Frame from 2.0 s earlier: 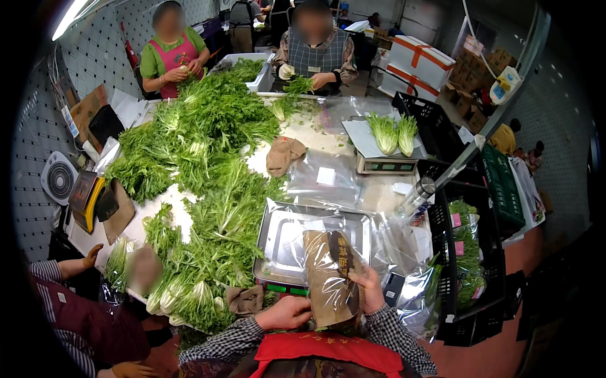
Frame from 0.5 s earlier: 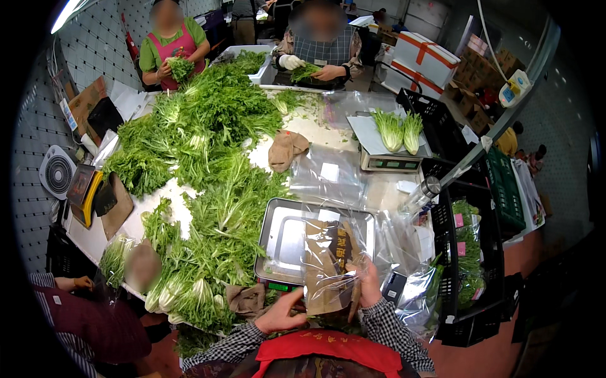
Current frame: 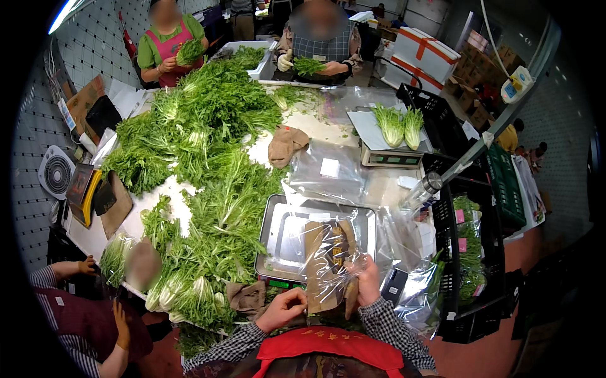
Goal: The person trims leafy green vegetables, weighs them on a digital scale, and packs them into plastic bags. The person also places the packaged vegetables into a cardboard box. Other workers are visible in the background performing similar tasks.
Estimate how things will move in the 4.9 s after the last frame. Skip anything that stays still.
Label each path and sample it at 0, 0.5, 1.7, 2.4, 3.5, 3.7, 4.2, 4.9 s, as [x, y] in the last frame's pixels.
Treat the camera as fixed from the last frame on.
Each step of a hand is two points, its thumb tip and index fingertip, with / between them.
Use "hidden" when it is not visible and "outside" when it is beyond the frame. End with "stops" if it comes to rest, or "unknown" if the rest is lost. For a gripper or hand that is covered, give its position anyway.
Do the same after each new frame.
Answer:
brown paper sleeve: [330, 267] [321, 277] [378, 290] [339, 246] [349, 272] [351, 275] [354, 278] [383, 282]
clear plastic bag with pink label: [327, 253] [312, 244] [349, 260] [339, 248] [351, 271] [352, 275] [354, 274] [382, 272]
bunch of trimmed leafy greens: hidden hidden [341, 257] [317, 217] [321, 243] [320, 245] [319, 250] [325, 257]
left hand: [305, 307]/[304, 306] [295, 301]/[291, 302] [290, 229]/[287, 236] [342, 293]/[343, 284] [329, 245]/[318, 239] [327, 248]/[316, 238] [322, 251]/[314, 242] [303, 254]/[333, 258]
right hand: [348, 264]/[352, 256] [342, 287]/[341, 267] [409, 263]/[401, 257] [396, 278]/[400, 267] [386, 292]/[390, 287] [387, 295]/[386, 293] [384, 291]/[387, 287] [434, 286]/[433, 279]

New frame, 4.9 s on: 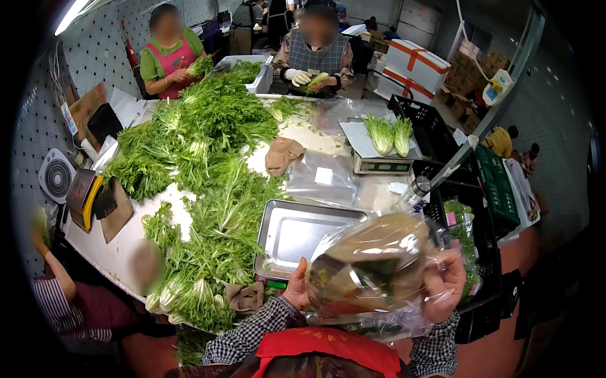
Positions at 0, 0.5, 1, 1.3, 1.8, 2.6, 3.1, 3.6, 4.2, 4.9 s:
brown paper sleeve: [371, 265] [390, 264] [433, 238] [407, 256] [412, 270] stops
clear plastic bag with pink label: [374, 267] [383, 266] [336, 245] [297, 246] [305, 253] [318, 300] [316, 281] [323, 270] [313, 275] [319, 278]
bunch of trimmed leafy greens: [320, 259] [325, 264] [317, 245] [277, 244] [299, 254] [319, 308] [315, 296] [319, 294] [315, 293] [319, 295]
left hand: [299, 256]/[328, 258] [302, 258]/[330, 259] [279, 249]/[287, 240] [239, 252]/[239, 235] [252, 269]/[270, 257] [282, 295]/[283, 287] [281, 245]/[284, 244] [284, 229]/[287, 235] [289, 218]/[295, 212] [290, 218]/[294, 202]
right hand: [422, 274]/[421, 266] [446, 276]/[447, 270] [482, 242]/[482, 229] [437, 269]/[443, 257] [343, 299]/[352, 269] [356, 277]/[338, 270] [369, 244]/[361, 233] [382, 218]/[380, 219] [313, 217]/[311, 211] [404, 152]/[400, 153]

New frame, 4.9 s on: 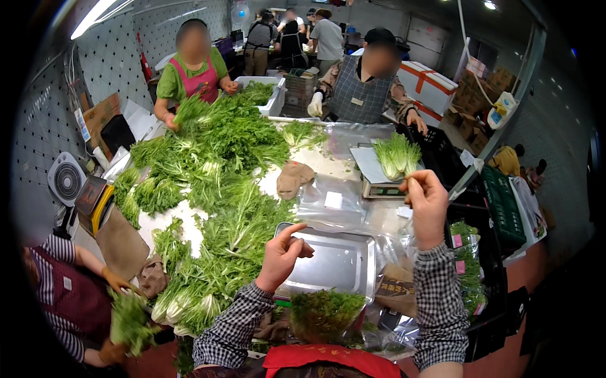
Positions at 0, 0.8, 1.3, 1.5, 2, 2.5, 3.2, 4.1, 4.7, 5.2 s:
clear plastic bag with pink label: [327, 298] [333, 307] [339, 304] [336, 308] [330, 316] [331, 315] [332, 321] [324, 323] [322, 320] [320, 319]
left hand: [302, 241]/[305, 226] [308, 250]/[312, 232] [297, 239]/[298, 224] [290, 265]/[289, 248] [292, 294]/[292, 294] [299, 293]/[297, 293] [285, 297]/[292, 297] [288, 333]/[287, 335] [289, 332]/[286, 327] [293, 330]/[293, 325]
right hand: [411, 180]/[407, 181] [386, 197]/[385, 196] [413, 339]/[409, 340] [383, 371]/[387, 368] [372, 300]/[371, 297] [372, 300]/[370, 297] [380, 307]/[374, 308] [356, 342]/[353, 343] [347, 335]/[350, 329] [342, 333]/[341, 328]

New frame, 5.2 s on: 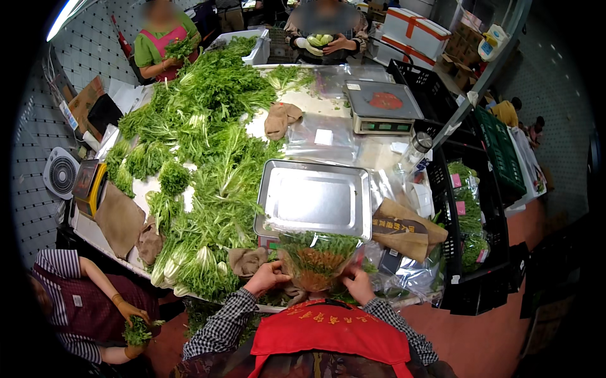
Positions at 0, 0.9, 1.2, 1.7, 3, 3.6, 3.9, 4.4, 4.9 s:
clear plastic bag with pink label: [317, 262] [311, 242] [322, 247] [340, 254] [478, 241] [468, 220] [472, 243] [472, 243] hidden
bunch of trimmed leafy greens: [317, 261] [311, 243] [322, 248] [340, 254] [478, 241] [468, 220] [472, 243] [472, 243] hidden
head of frilly green lettuce: hidden hidden hidden hidden hidden hidden hidden [232, 177] [223, 188]
right hand: [342, 279]/[341, 273] [306, 293]/[299, 285] [367, 255]/[367, 246] [356, 264]/[350, 257] [476, 247]/[494, 248] [467, 242]/[478, 232] [438, 218]/[437, 214] [294, 212]/[292, 208] [240, 184]/[240, 176]

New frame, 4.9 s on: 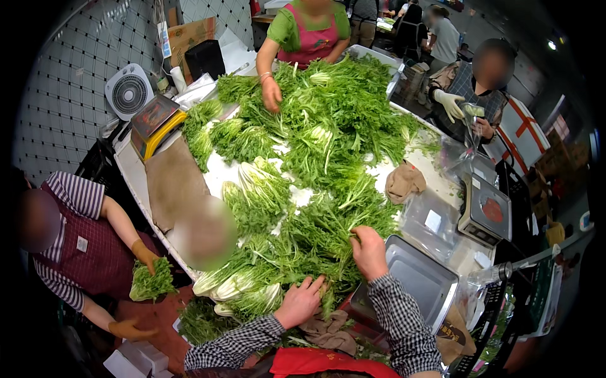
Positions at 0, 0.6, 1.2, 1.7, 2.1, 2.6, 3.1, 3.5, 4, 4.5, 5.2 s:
head of frilly green lettuce: [327, 232] [324, 220] [307, 241] [295, 251] [282, 257] [311, 250] [302, 262] [309, 266] [302, 257] [294, 259] [299, 254]
left hand: [317, 303]/[323, 287] [321, 321]/[321, 308] [309, 266]/[322, 264] [296, 270]/[306, 264] [276, 275]/[296, 260] [301, 285]/[318, 278] [303, 286]/[308, 275] [295, 289]/[302, 280] [291, 281]/[310, 273] [290, 283]/[306, 271] [282, 283]/[308, 266]
right hand: [350, 241]/[354, 232] [338, 229]/[345, 224] [335, 252]/[329, 254] [326, 276]/[330, 275] [341, 255]/[338, 250] [322, 281]/[330, 262] [327, 284]/[329, 261] [355, 228]/[356, 222] [317, 288]/[318, 276] [319, 295]/[329, 275] [332, 283]/[332, 283]

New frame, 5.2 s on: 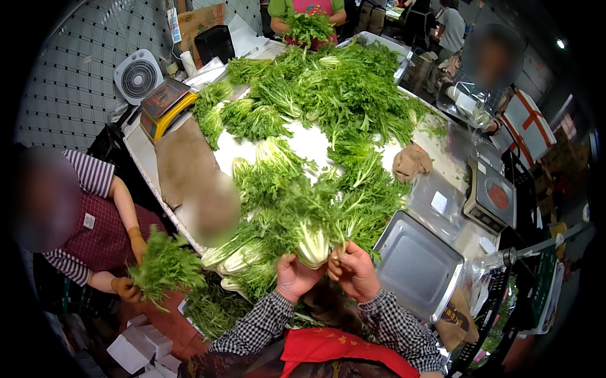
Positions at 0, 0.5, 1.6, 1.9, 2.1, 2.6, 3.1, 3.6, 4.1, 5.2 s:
head of frilly green lettuce: [308, 227] [302, 230] [296, 237] [295, 234] [296, 232] [290, 239] [285, 233] [316, 234] [306, 229] [297, 226]
left hand: [290, 255]/[316, 239] [291, 260]/[313, 244] [291, 265]/[306, 247] [284, 262]/[306, 243] [283, 262]/[307, 240] [285, 267]/[308, 242] [282, 263]/[306, 237] [299, 265]/[324, 251] [305, 252]/[315, 242] [289, 242]/[308, 233]
right hand: [341, 253]/[340, 254] [326, 257]/[333, 250] [325, 259]/[330, 253] [334, 248]/[332, 249] [342, 246]/[339, 245] [325, 255]/[328, 257] [357, 238]/[352, 238] [324, 258]/[330, 243] [330, 258]/[337, 249] [365, 230]/[362, 226]

